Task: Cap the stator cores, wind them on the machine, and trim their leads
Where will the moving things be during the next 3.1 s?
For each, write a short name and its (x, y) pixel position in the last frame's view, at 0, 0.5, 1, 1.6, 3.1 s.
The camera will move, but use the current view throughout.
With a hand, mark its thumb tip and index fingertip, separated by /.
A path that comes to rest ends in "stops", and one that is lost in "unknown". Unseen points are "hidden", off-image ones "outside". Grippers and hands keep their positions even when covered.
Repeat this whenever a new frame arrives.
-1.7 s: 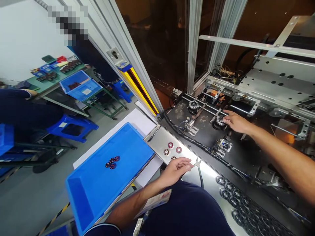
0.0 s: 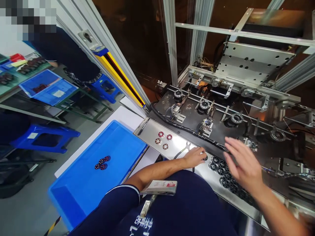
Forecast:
round metal stator cap: (204, 156) (212, 165) (213, 173) (240, 117) (243, 120)
left hand: (205, 164)/(206, 161) (212, 169)/(207, 160) (211, 181)/(214, 170) (204, 172)/(209, 168) (209, 171)/(203, 155)
right hand: (223, 155)/(222, 143) (212, 170)/(209, 160) (213, 176)/(204, 181) (234, 118)/(233, 117) (211, 166)/(207, 160)

